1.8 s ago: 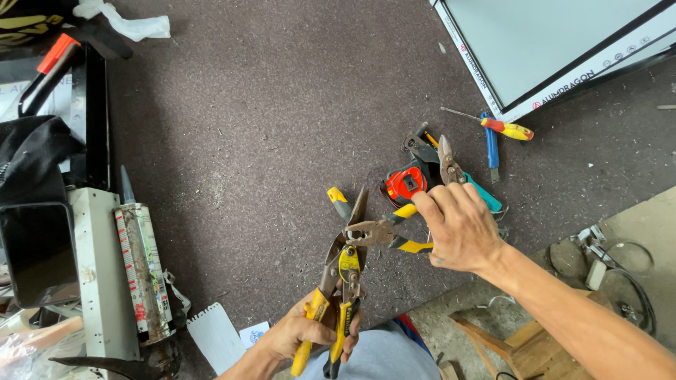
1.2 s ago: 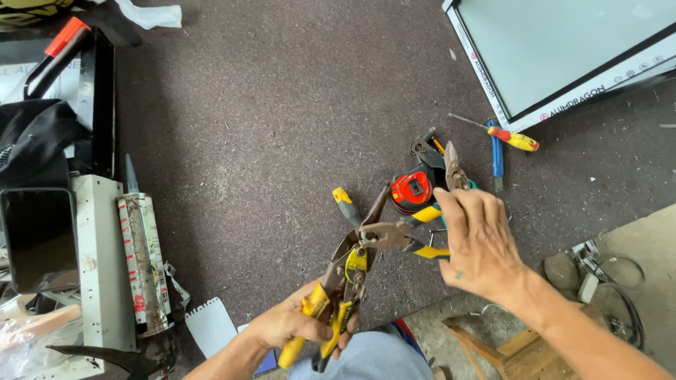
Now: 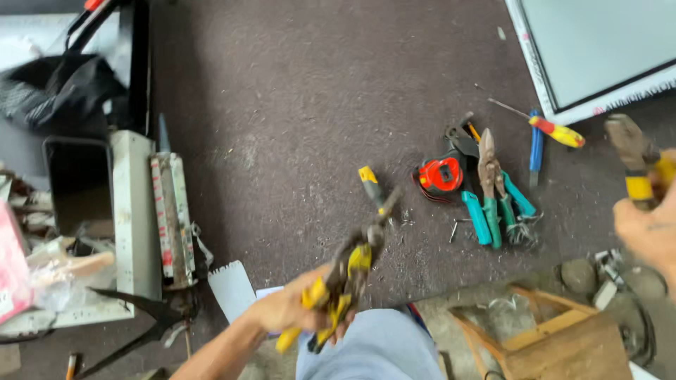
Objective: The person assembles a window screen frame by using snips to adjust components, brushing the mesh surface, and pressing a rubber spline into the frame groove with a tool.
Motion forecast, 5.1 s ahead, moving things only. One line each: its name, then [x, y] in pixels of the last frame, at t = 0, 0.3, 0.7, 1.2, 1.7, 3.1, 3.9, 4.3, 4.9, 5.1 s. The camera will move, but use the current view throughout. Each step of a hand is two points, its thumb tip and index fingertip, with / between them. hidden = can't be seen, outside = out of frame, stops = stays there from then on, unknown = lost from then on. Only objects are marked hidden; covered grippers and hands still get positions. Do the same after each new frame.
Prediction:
yellow-handled tin snips: [345, 272] [357, 253] [373, 243] [383, 249] [376, 237] [376, 225] [379, 211] [403, 215] [396, 225] [394, 236]
yellow and grey pliers: [639, 169] [481, 237] [406, 267] [431, 274] [453, 251] [634, 319] [561, 272] [463, 247] [442, 261] [440, 261]
left hand: [324, 342]/[354, 302] [352, 310]/[369, 273] [379, 277]/[381, 263] [369, 296]/[376, 269] [354, 292]/[384, 246] [351, 276]/[382, 235] [352, 262]/[387, 224] [383, 274]/[414, 224] [400, 275]/[408, 237] [400, 280]/[403, 254]
right hand: [602, 202]/[627, 172] [462, 264]/[465, 242] [381, 306]/[384, 267] [416, 315]/[415, 284] [454, 271]/[454, 258] [541, 263]/[532, 249] [496, 227]/[494, 208] [442, 251]/[444, 240] [415, 259]/[414, 255] [404, 284]/[415, 264]

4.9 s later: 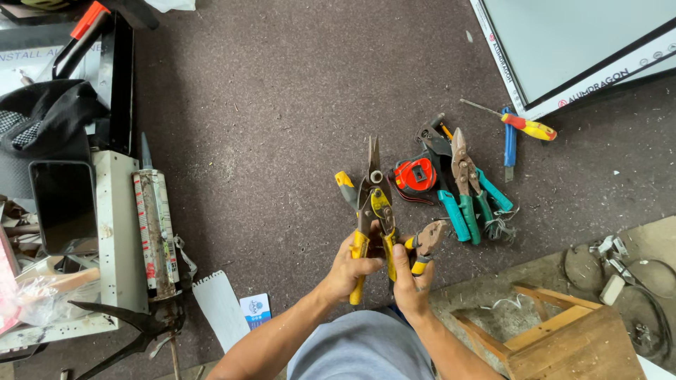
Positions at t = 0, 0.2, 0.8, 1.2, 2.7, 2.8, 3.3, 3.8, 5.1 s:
yellow-handled tin snips: [375, 216] [375, 228] [377, 225] [356, 219] [342, 272] [341, 273] [339, 271] stops
yellow and grey pliers: [423, 249] [422, 250] [427, 249] [391, 263] [393, 271] [393, 274] [396, 295] [376, 289] [373, 290]
left hand: [380, 265]/[387, 228] [380, 269]/[384, 245] [322, 237]/[361, 234] [370, 245]/[369, 221] [336, 311]/[338, 277] [336, 310]/[337, 277] [326, 307]/[328, 284] [328, 303]/[321, 287] [369, 313]/[367, 326]
right hand: [396, 249]/[396, 245] [387, 274]/[398, 254] [386, 278]/[396, 262] [384, 268]/[389, 255] [398, 295]/[403, 285] [400, 295]/[404, 285] [411, 313]/[408, 318] [392, 296]/[383, 304] [391, 298]/[397, 316]

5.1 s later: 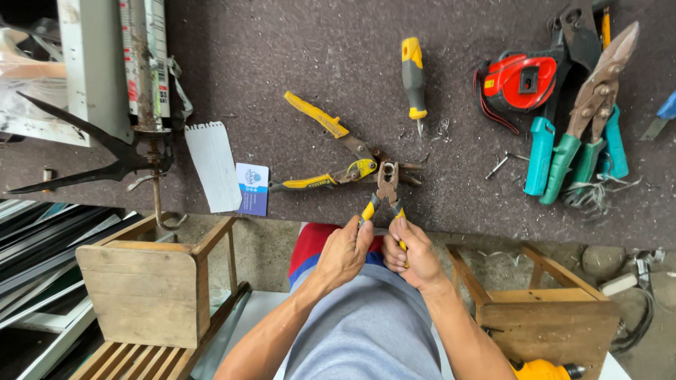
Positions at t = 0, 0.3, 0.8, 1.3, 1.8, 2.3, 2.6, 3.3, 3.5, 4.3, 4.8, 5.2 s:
yellow-handled tin snips: [346, 161] [346, 161] [346, 161] [346, 161] [346, 161] [346, 161] [346, 161] [365, 159] [372, 159] [389, 158] [435, 132] [451, 130]
yellow and grey pliers: [386, 201] [386, 198] [386, 202] [386, 202] [389, 197] [389, 197] [394, 198] [397, 202] [406, 208] [487, 217] [484, 204] [484, 204]
left hand: [370, 224]/[362, 233] [368, 218]/[361, 225] [367, 224]/[358, 205] [384, 198]/[381, 190] [386, 192]/[383, 186] [387, 192]/[382, 190] [387, 193]/[382, 191] [349, 164]/[338, 159] [349, 159]/[334, 165] [352, 153]/[332, 170] [386, 180]/[375, 196] [397, 186]/[392, 192]
right hand: [402, 218]/[399, 239] [403, 217]/[384, 224] [406, 223]/[364, 216] [397, 222]/[355, 216] [385, 221]/[361, 215] [384, 223]/[355, 211] [397, 228]/[364, 214] [403, 249]/[371, 223] [423, 253]/[384, 232] [467, 249]/[474, 198] [458, 232]/[439, 189] [436, 217]/[440, 191]

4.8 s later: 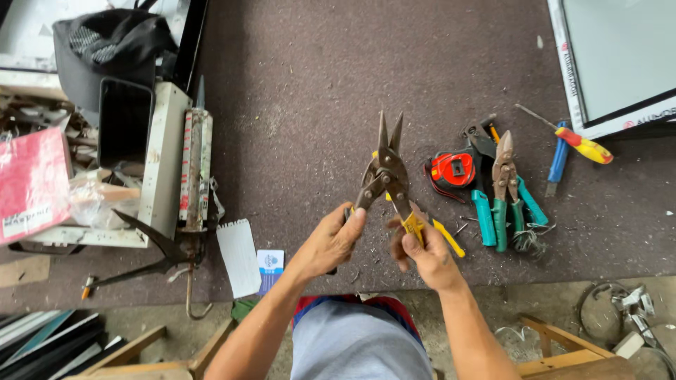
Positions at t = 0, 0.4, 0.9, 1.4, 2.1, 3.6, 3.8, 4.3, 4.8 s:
yellow-handled tin snips: [383, 185] [392, 182] [399, 203] [378, 220] [369, 230] [367, 237] stops
left hand: [360, 210]/[356, 227] [366, 211]/[366, 223] [372, 228]/[365, 205] [391, 262]/[390, 210] [371, 271]/[371, 212] [364, 283]/[374, 220] [362, 282]/[374, 217] [360, 281]/[370, 212] [357, 280]/[365, 209]
right hand: [412, 239]/[397, 222] [397, 235]/[398, 222] [398, 258]/[404, 250] [358, 281]/[377, 258] [409, 253]/[440, 221] [424, 263]/[445, 257] [420, 267]/[444, 260] [418, 265]/[444, 260] [418, 275]/[446, 262]

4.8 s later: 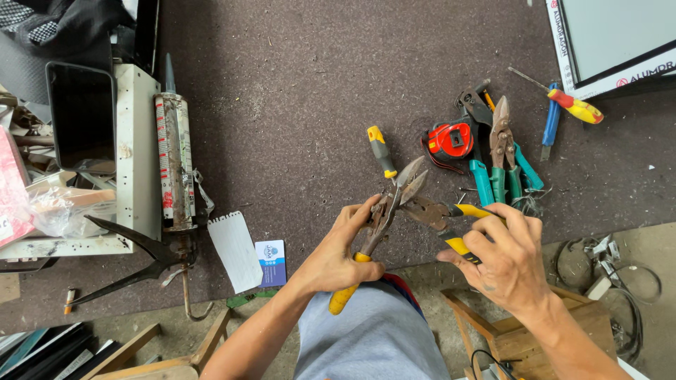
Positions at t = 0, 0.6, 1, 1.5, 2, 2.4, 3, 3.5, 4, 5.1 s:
yellow-handled tin snips: [381, 224] [377, 221] [393, 206] [405, 203] [404, 198] [399, 202] [400, 208] [397, 199] [386, 197] [363, 185]
yellow and grey pliers: [446, 220] [425, 219] [417, 209] stops
left hand: [379, 272]/[378, 196] [380, 263]/[370, 192] [400, 244]/[381, 185] [413, 244]/[394, 199] [411, 235]/[387, 197] [395, 225]/[381, 204] [393, 219]/[389, 211] [386, 217]/[385, 214] [360, 209]/[358, 206] [350, 198]/[352, 195]
right hand: [439, 259]/[468, 243] [415, 243]/[431, 227] [375, 298]/[378, 215] [371, 276]/[384, 231] [372, 265]/[374, 247] [385, 270]/[389, 236] [402, 257]/[405, 243] [392, 247]/[398, 226] [394, 254]/[391, 241] [363, 216]/[359, 209]

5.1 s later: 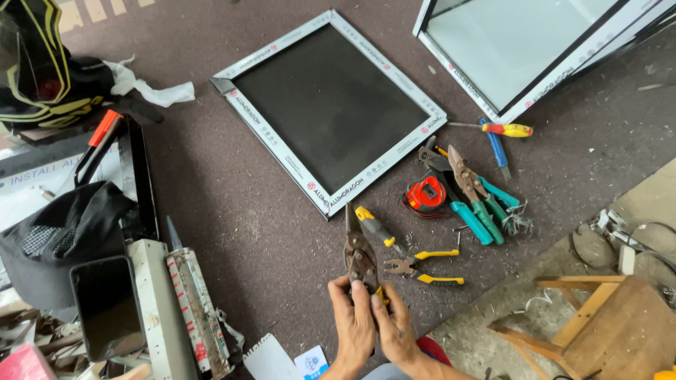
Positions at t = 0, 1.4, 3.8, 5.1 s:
yellow-handled tin snips: [360, 266] [302, 278] stops
white-framed black mesh screen: [328, 110] [328, 110] [315, 117] [290, 127]
left hand: [356, 285]/[355, 281] [291, 288]/[281, 280] [288, 173]/[264, 168] [252, 177]/[263, 186]
right hand: [373, 298]/[367, 292] [478, 242]/[436, 231] [454, 285]/[455, 277] [409, 226]/[410, 219]

